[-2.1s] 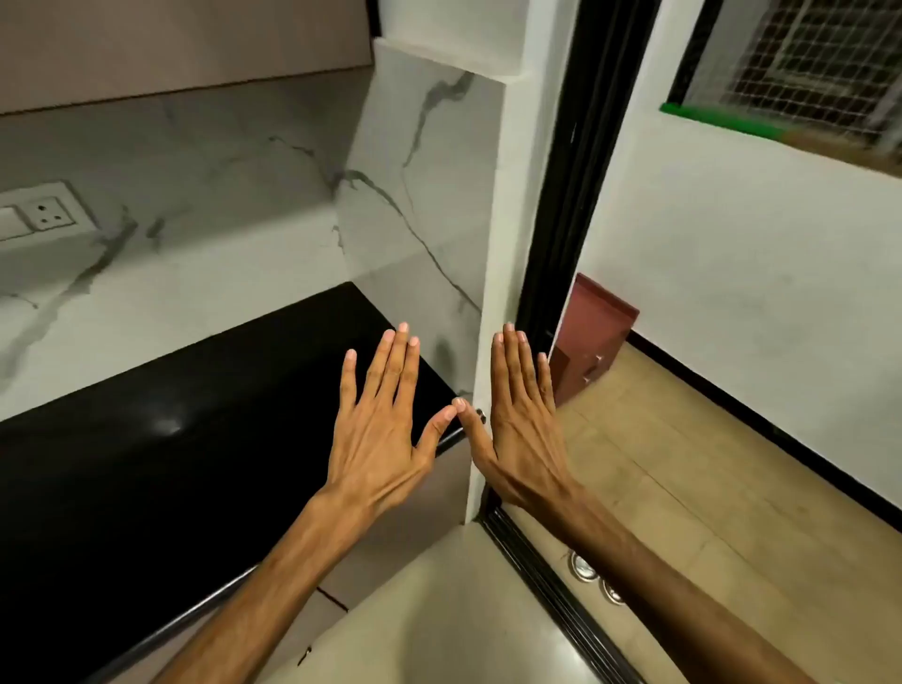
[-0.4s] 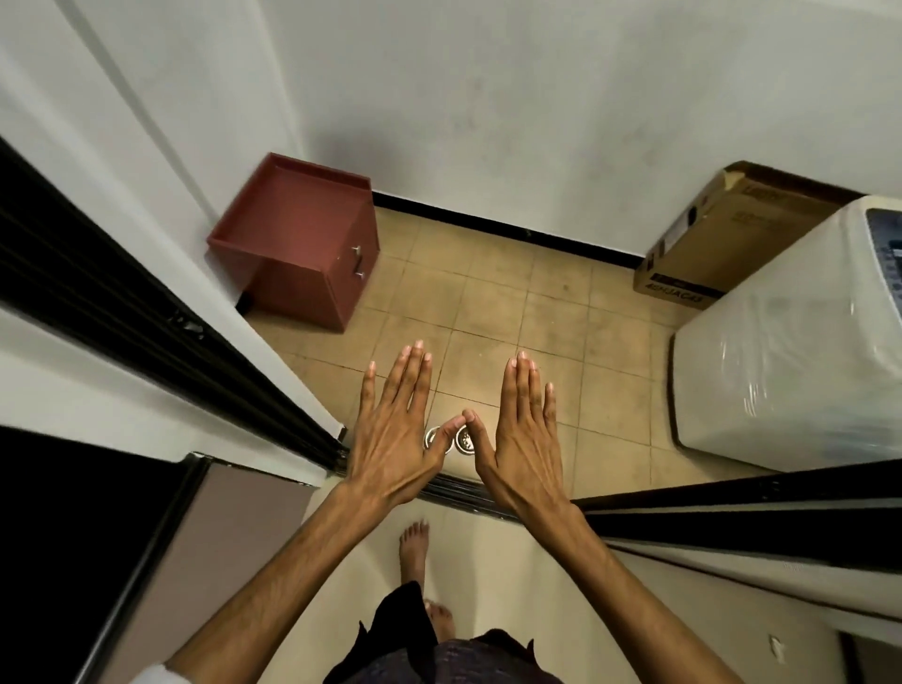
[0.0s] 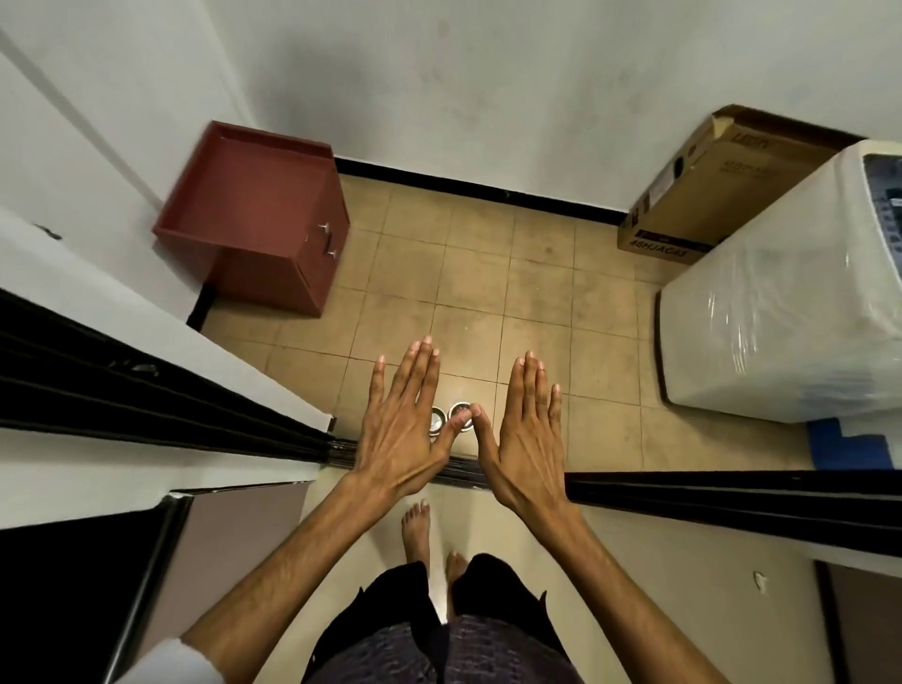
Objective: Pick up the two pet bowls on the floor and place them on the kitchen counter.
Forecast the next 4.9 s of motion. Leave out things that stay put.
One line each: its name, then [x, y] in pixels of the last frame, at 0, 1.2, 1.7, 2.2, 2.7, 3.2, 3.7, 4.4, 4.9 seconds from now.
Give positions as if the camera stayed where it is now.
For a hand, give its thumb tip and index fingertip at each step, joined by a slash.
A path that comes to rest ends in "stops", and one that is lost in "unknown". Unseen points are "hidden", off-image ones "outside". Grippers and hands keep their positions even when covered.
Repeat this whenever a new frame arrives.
left hand: [467, 408]/[432, 348] [484, 396]/[458, 360] [462, 406]/[443, 385] [454, 425]/[439, 407] [431, 429]/[431, 437] [425, 437]/[430, 441] [425, 431]/[430, 434] stops

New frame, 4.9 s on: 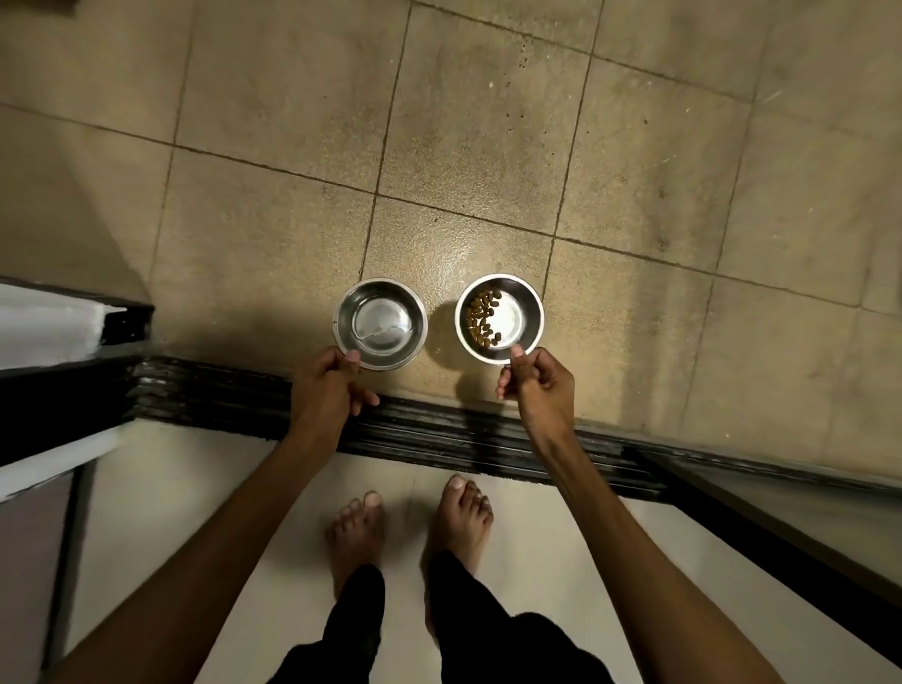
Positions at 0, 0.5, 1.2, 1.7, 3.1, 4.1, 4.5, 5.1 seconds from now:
steel bowl with kibble: [499, 319] [587, 349] hidden hidden hidden hidden hidden hidden
left hand: [355, 355]/[359, 373] [304, 394]/[320, 419] unknown
right hand: [514, 351]/[510, 378] [589, 392]/[571, 430] unknown

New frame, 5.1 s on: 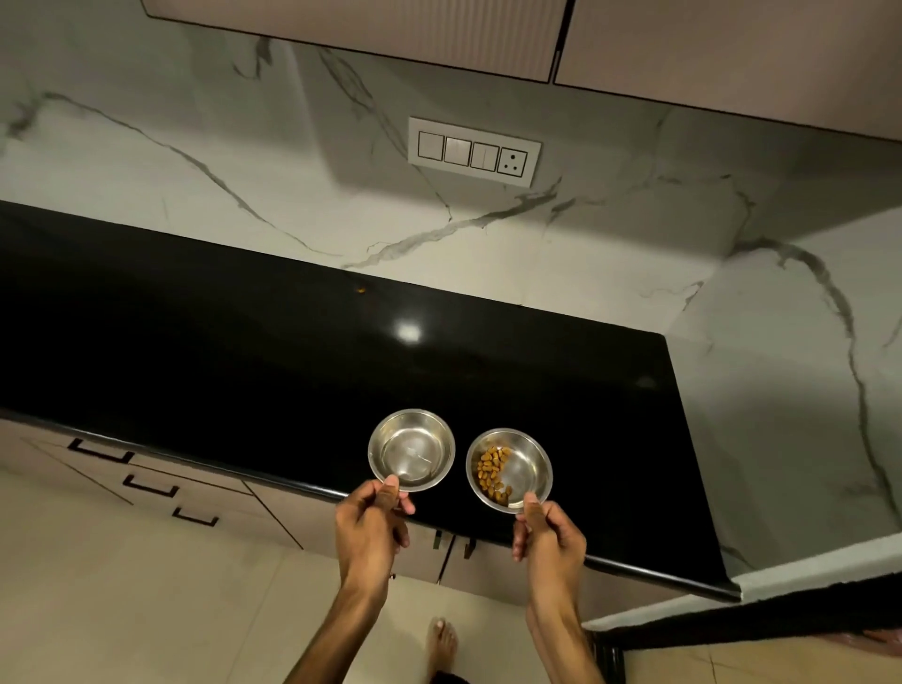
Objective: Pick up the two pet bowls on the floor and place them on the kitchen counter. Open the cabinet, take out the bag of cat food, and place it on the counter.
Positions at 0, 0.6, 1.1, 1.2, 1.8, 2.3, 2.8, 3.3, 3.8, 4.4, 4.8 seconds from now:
steel water bowl: [411, 450] [420, 370] [415, 368] [415, 369] [409, 378] stops
steel bowl with kibble: [509, 470] [504, 402] [487, 402] [484, 405] [476, 412] stops
left hand: [389, 479]/[405, 506] [395, 408]/[412, 426] [393, 405]/[405, 422] [394, 405]/[404, 422] [392, 414]/[399, 427] [387, 417]/[393, 431] [386, 417]/[393, 429] [386, 411]/[390, 430] [400, 383]/[402, 408] [461, 301]/[464, 324] [509, 214]/[508, 245]
right hand: [530, 500]/[516, 523] [523, 422]/[511, 439] [502, 421]/[494, 435] [499, 424]/[490, 436] [488, 431]/[479, 441] [484, 431]/[475, 442] [479, 426]/[473, 444] [479, 423]/[474, 443] [480, 403]/[474, 423] [502, 324]/[494, 346] [556, 232]/[541, 257]

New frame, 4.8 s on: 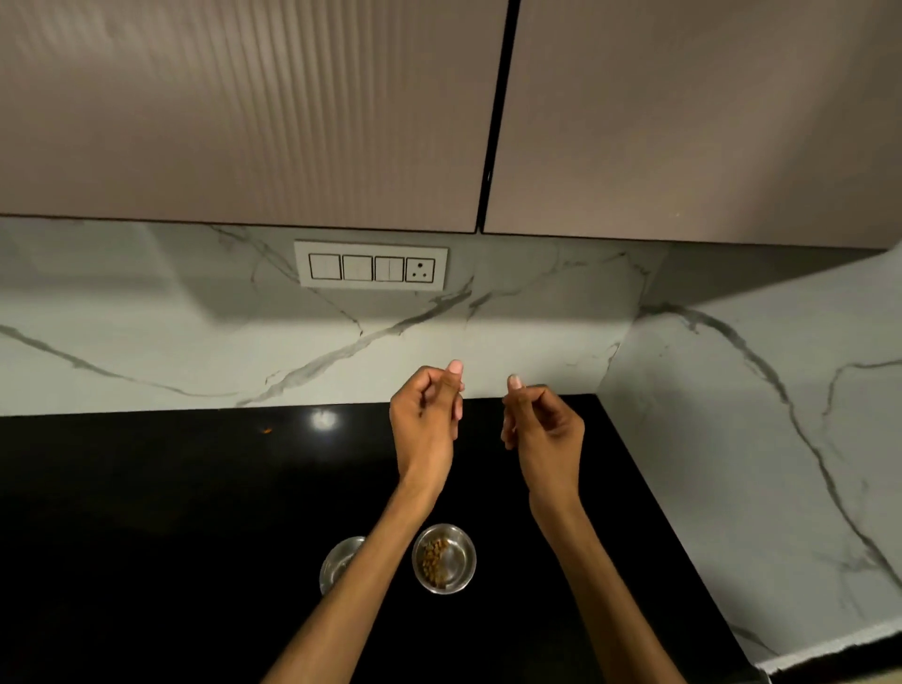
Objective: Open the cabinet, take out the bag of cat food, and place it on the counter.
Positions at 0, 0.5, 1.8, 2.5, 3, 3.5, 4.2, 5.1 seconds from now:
mauve cabinet door: [698, 120] [698, 120] [829, 31] outside outside outside hidden hidden
left hand: [454, 366]/[460, 399] [495, 257]/[499, 297] [514, 223]/[526, 245] [555, 272]/[551, 293] [657, 339]/[641, 380] [851, 457]/[785, 419] outside outside
right hand: [515, 381]/[504, 409] [566, 265]/[547, 292] [590, 239]/[574, 245] [653, 281]/[623, 288] [710, 355]/[678, 351] outside unknown

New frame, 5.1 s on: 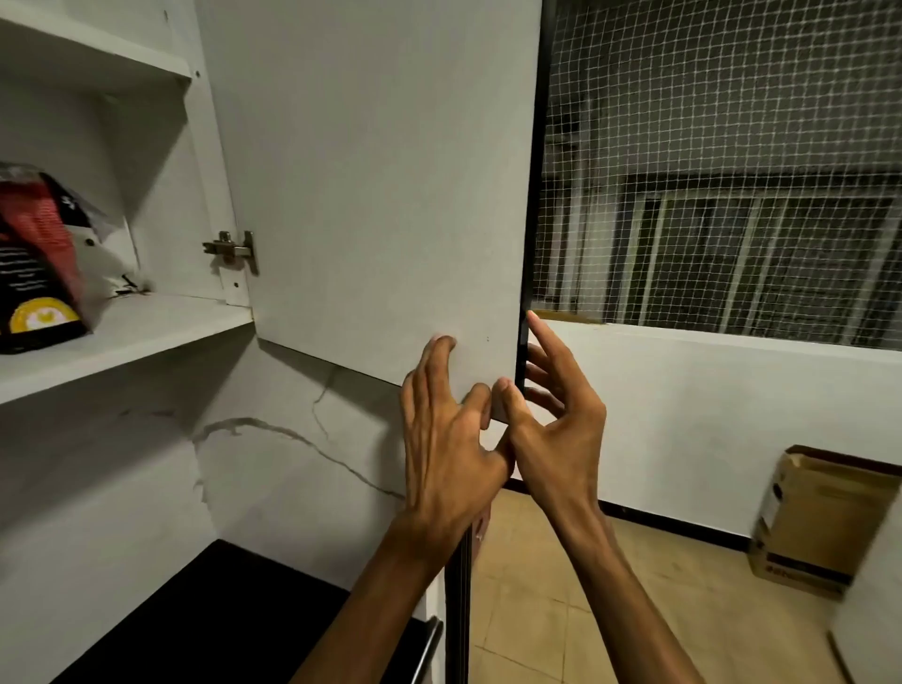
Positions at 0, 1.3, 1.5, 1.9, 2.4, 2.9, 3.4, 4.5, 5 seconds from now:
red and black cat food bag: [35, 261] [35, 261] [35, 261] [35, 261] [35, 261] [35, 261] [35, 261] [35, 261] [1, 266]
left hand: [512, 428]/[493, 411] [514, 399]/[495, 404] [508, 401]/[492, 404] [472, 394]/[462, 382] [374, 426]/[368, 397] [228, 450]/[230, 411] [106, 409]/[108, 384] outside outside
right hand: [502, 381]/[536, 312] [529, 361]/[559, 307] [524, 367]/[552, 325] [484, 386]/[502, 346] [395, 412]/[404, 375] [256, 429]/[260, 386] [135, 394]/[132, 356] [82, 260]/[93, 263] [65, 266]/[63, 260]

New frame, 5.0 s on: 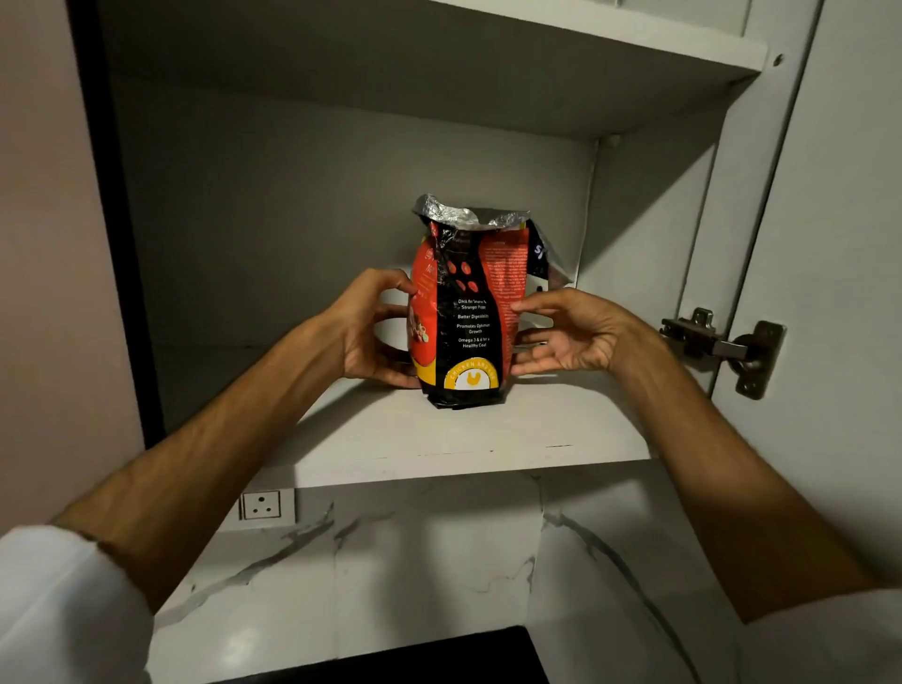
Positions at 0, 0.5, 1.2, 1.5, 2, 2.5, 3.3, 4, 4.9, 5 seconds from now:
red and black cat food bag: [468, 306] [467, 305] [477, 310] [502, 314] [554, 405] [611, 643] outside outside outside outside
left hand: [418, 300]/[427, 317] [422, 297]/[427, 311] [414, 304]/[426, 314] [414, 313]/[428, 327] [399, 437]/[428, 443] outside outside outside outside outside
right hand: [509, 321]/[512, 309] [512, 320]/[512, 308] [535, 324]/[529, 309] [576, 340]/[562, 314] [729, 503]/[655, 419] outside outside outside outside outside

